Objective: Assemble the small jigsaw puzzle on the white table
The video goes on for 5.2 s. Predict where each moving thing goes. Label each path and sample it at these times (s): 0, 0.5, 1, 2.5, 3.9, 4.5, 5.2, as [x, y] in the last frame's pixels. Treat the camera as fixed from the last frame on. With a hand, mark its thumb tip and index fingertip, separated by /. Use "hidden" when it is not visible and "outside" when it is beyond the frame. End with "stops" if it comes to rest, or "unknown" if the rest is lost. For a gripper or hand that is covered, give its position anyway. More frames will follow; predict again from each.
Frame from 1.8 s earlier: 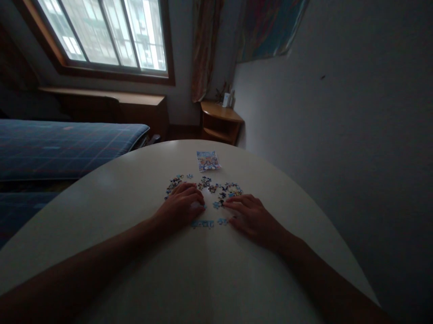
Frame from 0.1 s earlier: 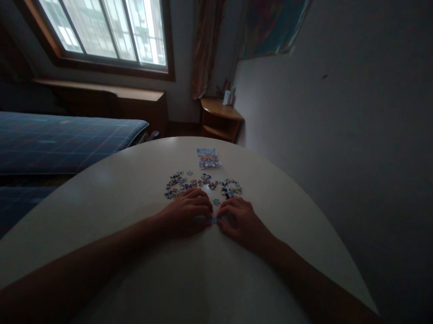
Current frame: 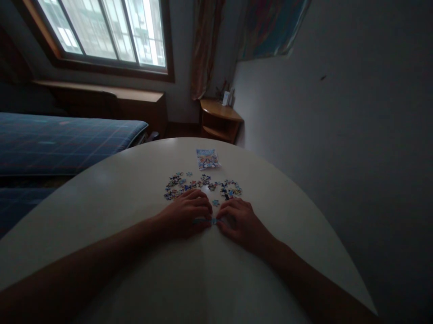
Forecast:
blue edge puzzle piece: [218, 221] [220, 221] [235, 217] [223, 219] stops
blue and white puzzle piece: hidden hidden hidden hidden [202, 204] [220, 208] [240, 213]
left hand: [211, 223]/[211, 221] [211, 222]/[211, 221] [211, 227]/[218, 224] [210, 230]/[218, 227] [194, 232]/[205, 221] [193, 236]/[206, 229] [189, 237]/[203, 229]
right hand: [220, 223]/[218, 219] [220, 223]/[219, 220] [236, 222]/[233, 213] [227, 218]/[225, 218] [232, 193]/[228, 188] [205, 221]/[198, 208] [241, 215]/[237, 210]

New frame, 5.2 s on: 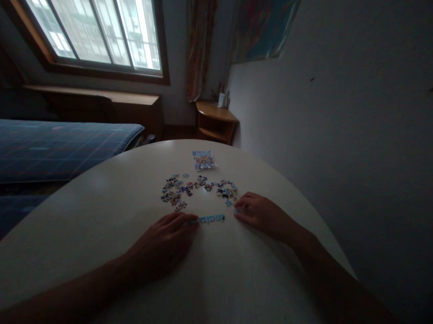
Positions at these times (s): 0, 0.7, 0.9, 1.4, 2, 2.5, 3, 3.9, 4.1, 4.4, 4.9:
blue and white puzzle piece: [236, 212] [233, 221] [231, 224] [205, 224] [205, 226] stops
left hand: [187, 238]/[200, 230] [188, 238]/[202, 230] [188, 238]/[201, 231] [189, 238]/[201, 230] [190, 238]/[202, 231] [190, 239]/[202, 230] [191, 239]/[201, 233] [191, 238]/[196, 238] [191, 238]/[197, 238] [191, 237]/[197, 238] [190, 237]/[198, 235]
right hand: [237, 214]/[233, 210] [233, 229]/[229, 222] [232, 229]/[229, 224] [212, 233]/[208, 229] [211, 231]/[209, 224] [209, 228]/[207, 224] [209, 230]/[206, 226] [208, 237]/[207, 227] [211, 233]/[204, 229] [209, 234]/[206, 226] [206, 235]/[205, 225]

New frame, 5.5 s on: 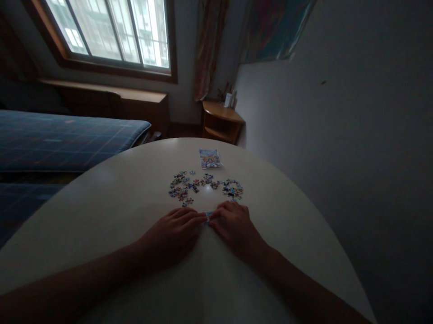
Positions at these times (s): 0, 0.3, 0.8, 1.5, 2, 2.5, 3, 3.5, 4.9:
left hand: [195, 233]/[209, 222] [195, 233]/[207, 227] [195, 233]/[209, 226] [194, 234]/[207, 228] stops
right hand: [210, 223]/[210, 220] [211, 221]/[209, 219] [218, 225]/[211, 215] [237, 194]/[237, 183] [242, 193]/[239, 180] [250, 192]/[244, 189] [228, 214]/[219, 210] [206, 230]/[212, 225] [219, 230]/[219, 223]

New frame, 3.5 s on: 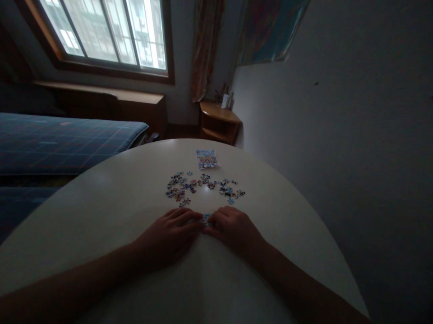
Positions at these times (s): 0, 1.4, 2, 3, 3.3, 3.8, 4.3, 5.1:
right hand: [203, 230]/[210, 225] [217, 230]/[217, 223] [220, 229]/[212, 228] [217, 233]/[217, 230] [215, 224]/[215, 222] [215, 225]/[213, 222] [213, 226]/[212, 227] [195, 177]/[195, 176]

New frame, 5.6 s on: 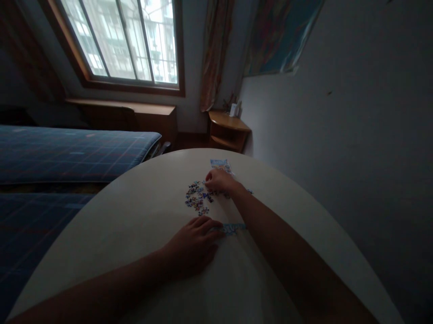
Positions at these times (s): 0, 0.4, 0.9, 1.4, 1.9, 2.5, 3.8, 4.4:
pale blue puzzle piece: [206, 183] [203, 186] [201, 187] [227, 214] [239, 234] stops
right hand: [208, 186]/[206, 184] [206, 189]/[202, 185] [205, 190]/[202, 187] [229, 211]/[223, 210] [241, 231]/[235, 231] [240, 229]/[237, 227] [261, 216]/[254, 213] [257, 214]/[252, 209]

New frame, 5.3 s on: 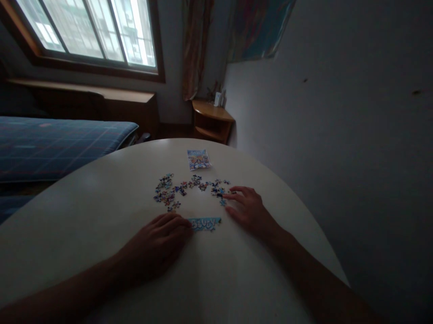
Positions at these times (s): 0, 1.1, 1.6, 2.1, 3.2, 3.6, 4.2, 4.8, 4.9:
light blue puzzle piece: [223, 203] [224, 207] [228, 215] [206, 232] stops
right hand: [228, 207]/[224, 197] [231, 218]/[225, 208] [228, 219]/[229, 213] [210, 233]/[210, 232] [203, 240]/[206, 230] [207, 239]/[203, 233] [225, 208]/[225, 192] [219, 205]/[217, 189] [217, 201]/[216, 188]

